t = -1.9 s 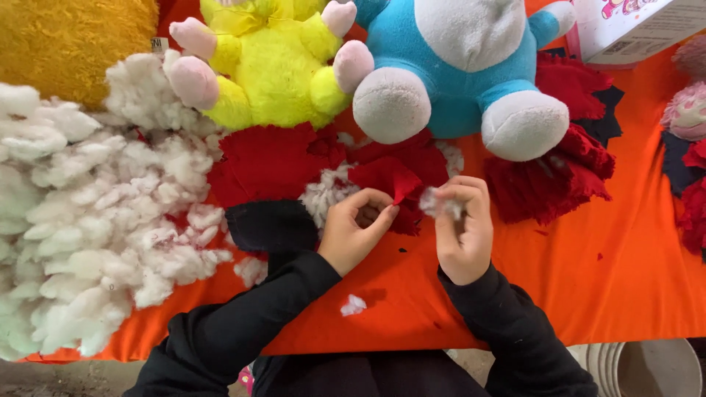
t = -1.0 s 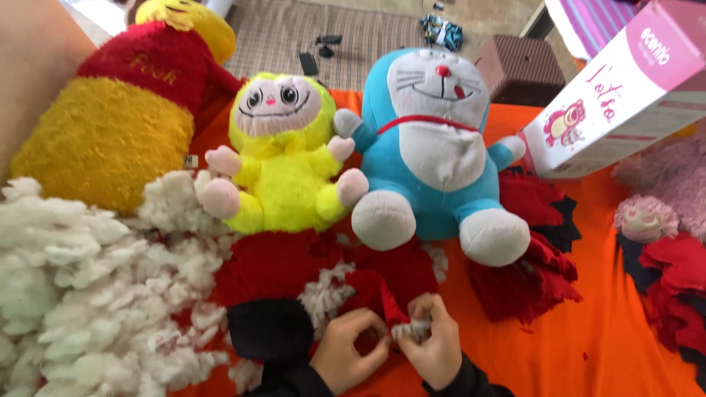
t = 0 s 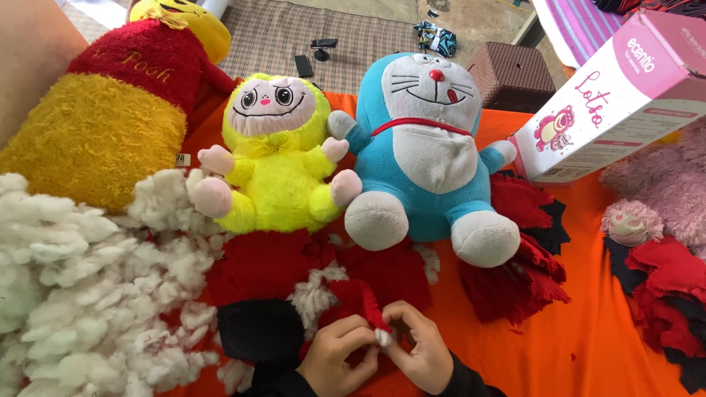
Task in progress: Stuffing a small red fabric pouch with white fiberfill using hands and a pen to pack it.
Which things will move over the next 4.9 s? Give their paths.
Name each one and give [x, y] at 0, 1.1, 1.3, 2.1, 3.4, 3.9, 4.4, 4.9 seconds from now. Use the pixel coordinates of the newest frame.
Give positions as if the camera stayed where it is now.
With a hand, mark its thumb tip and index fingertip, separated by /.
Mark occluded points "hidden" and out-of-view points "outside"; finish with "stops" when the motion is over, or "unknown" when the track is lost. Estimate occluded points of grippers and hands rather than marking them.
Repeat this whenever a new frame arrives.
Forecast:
small red fabric pouch: [359, 303] [362, 300] [358, 301] [365, 311] [345, 291] [308, 244] [302, 244] [313, 250]
dark green pencil: hidden hidden hidden hidden hidden hidden [380, 306] [402, 289]
white fiberfill tuft: [383, 337] [386, 328] [385, 328] [398, 345] [394, 296] [351, 231] [334, 234] [345, 243]
left hand: [374, 354]/[380, 344] [370, 337]/[369, 331] [370, 339]/[370, 334] [382, 353]/[385, 352] [364, 304]/[352, 293] [300, 255]/[293, 238] [288, 245]/[292, 233] [300, 252]/[306, 240]
right hand: [383, 344]/[378, 325] [391, 337]/[391, 320] [389, 334]/[383, 317] [393, 339]/[405, 334] [363, 288]/[366, 276] [352, 303]/[350, 287] [380, 319]/[377, 307] [415, 284]/[403, 289]

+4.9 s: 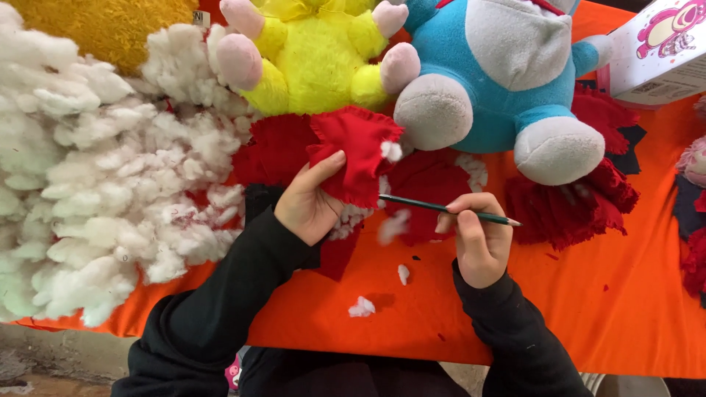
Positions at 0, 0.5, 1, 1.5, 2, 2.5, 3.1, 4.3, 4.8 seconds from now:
small red fabric pouch: [353, 154] [365, 159] [361, 158] [358, 157] [362, 160] [375, 171] [388, 188] [385, 201] [371, 192]
dark green pencil: [448, 210] [471, 227] [468, 218] [476, 218] [476, 221] [457, 227] [477, 230] [473, 236] [476, 221]
white fiberfill tuft: [390, 151] [406, 162] [407, 166] [402, 164] [411, 167] [420, 185] [436, 201] [438, 207] [423, 194]
left hand: [339, 154]/[345, 143] [348, 158]/[353, 148] [352, 160]/[347, 151] [349, 160]/[344, 152] [357, 165]/[348, 155] [379, 181]/[367, 172] [396, 198]/[380, 187] [389, 201]/[383, 187] [366, 178]/[365, 180]
right hand: [465, 206]/[449, 210] [521, 239]/[493, 239] [520, 232]/[491, 233] [535, 227]/[508, 231] [516, 230]/[492, 229] [464, 231]/[447, 224] [493, 230]/[467, 225] [478, 234]/[450, 222] [511, 219]/[471, 219]

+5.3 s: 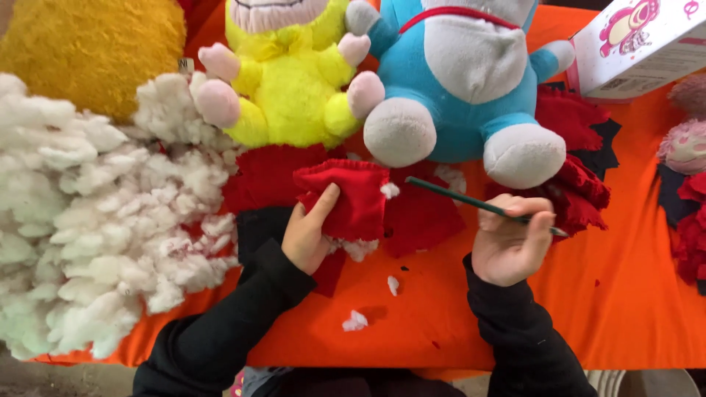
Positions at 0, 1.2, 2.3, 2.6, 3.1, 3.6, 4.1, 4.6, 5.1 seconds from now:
small red fabric pouch: [344, 198] [334, 191] [336, 186] [335, 186] [337, 189] [338, 193] [356, 191] [345, 192] [280, 169]
dark green pencil: [485, 206] [439, 208] [429, 205] [432, 203] [421, 213] [422, 217] [417, 224] [387, 238] [418, 208]
white fiberfill tuft: [389, 191] [370, 188] [369, 188] [367, 191] hidden hidden hidden hidden hidden
left hand: [335, 181]/[339, 181] [322, 172]/[330, 171] [324, 175]/[334, 175] [356, 198]/[351, 177] [360, 199]/[351, 175] [355, 198]/[349, 181] [364, 203]/[354, 200] [338, 180]/[330, 183] [283, 152]/[276, 148]
right hand: [551, 212]/[513, 218] [510, 218]/[467, 223] [490, 214]/[453, 219] [496, 207]/[462, 212] [475, 215]/[444, 220] [474, 216]/[445, 218] [450, 223]/[428, 215] [425, 239]/[407, 224] [484, 198]/[461, 206]

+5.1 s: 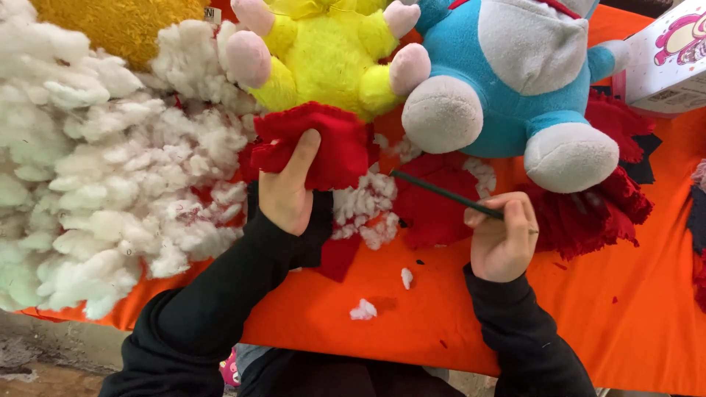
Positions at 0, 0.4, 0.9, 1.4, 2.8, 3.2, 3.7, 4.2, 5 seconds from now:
small red fabric pouch: [316, 146] [329, 151] [343, 162] [342, 158] [365, 179] [370, 182] [370, 184] [363, 189] [368, 199]
dark green pencil: [463, 201] [430, 191] [394, 195] stops
white fiberfill tuft: [381, 229] [381, 229] [383, 219] [386, 209] [431, 224] [435, 205] [431, 205] [436, 209] [430, 231]
left hand: [322, 127]/[314, 123] [313, 130]/[315, 128] [325, 137]/[332, 133] [311, 135]/[326, 134] [371, 177]/[362, 160] [381, 185]/[369, 154] [384, 184]/[363, 153] [368, 185]/[349, 155] [377, 203]/[359, 169]
right hand: [517, 200]/[490, 205] [448, 208]/[440, 204] [360, 249]/[352, 214] [404, 221]/[395, 224] [454, 215]/[439, 225] [439, 210]/[463, 192] [434, 209]/[443, 205] [440, 209]/[438, 207] [432, 228]/[415, 218]

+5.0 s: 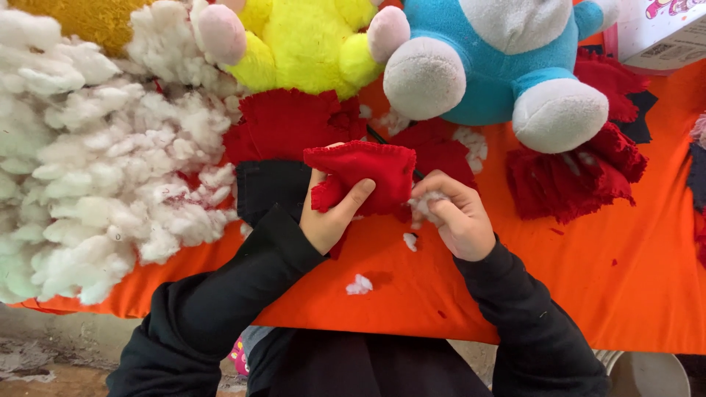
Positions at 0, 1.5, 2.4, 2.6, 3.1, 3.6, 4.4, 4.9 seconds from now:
small red fabric pouch: [362, 176] [359, 179] [380, 168] [415, 214] [394, 221] [373, 154] [377, 161] [384, 173]
white fiberfill tuft: [426, 205] [403, 191] [426, 165] [441, 172] [419, 201] [418, 205] [378, 207] [386, 203]
left hand: [371, 179]/[352, 148] [377, 184]/[361, 158] [383, 215]/[379, 183] [321, 156]/[378, 188] [386, 208]/[399, 185] [366, 176]/[365, 172] [378, 194]/[381, 188] [396, 225]/[396, 217]
right hand: [428, 203]/[410, 194] [413, 196]/[399, 183] [421, 175]/[430, 173] [434, 180]/[443, 180] [413, 197]/[428, 180] [423, 199]/[409, 201] [383, 209]/[381, 207] [406, 198]/[415, 196]

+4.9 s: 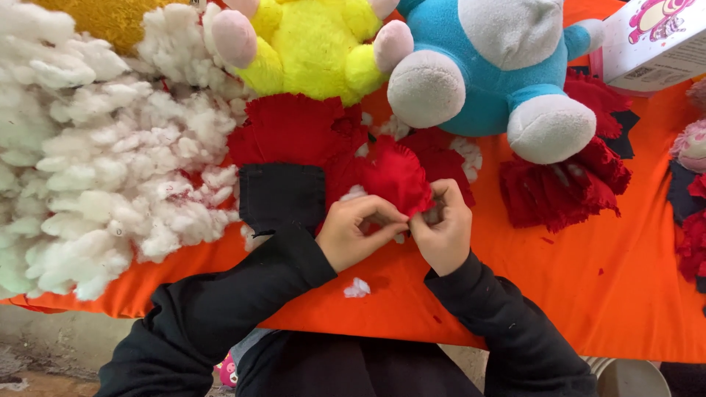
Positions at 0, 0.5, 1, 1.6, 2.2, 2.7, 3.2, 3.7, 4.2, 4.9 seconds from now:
small red fabric pouch: [395, 176] [398, 161] [396, 168] [418, 185] [378, 176] [397, 201] [312, 121] [292, 109] [327, 126] [360, 151]
dark green pencil: [383, 142] [383, 142] [383, 142] [383, 142] [383, 142] [383, 142] [400, 154] [398, 178] [404, 189] [416, 194]
left hand: [406, 226]/[407, 218] [386, 195]/[387, 187] [390, 208]/[393, 201] [395, 216]/[386, 189] [384, 192]/[371, 192] [409, 227]/[409, 198] [322, 135]/[325, 125] [297, 111]/[292, 103] [339, 142]/[336, 129] [372, 170]/[364, 155]
right hand: [414, 201]/[423, 199] [419, 206]/[418, 204] [399, 212]/[405, 207] [412, 205]/[420, 204] [419, 202]/[414, 193] [419, 197]/[431, 202] [418, 186]/[413, 175] [439, 198]/[431, 189] [435, 196]/[421, 191] [423, 193]/[411, 182]

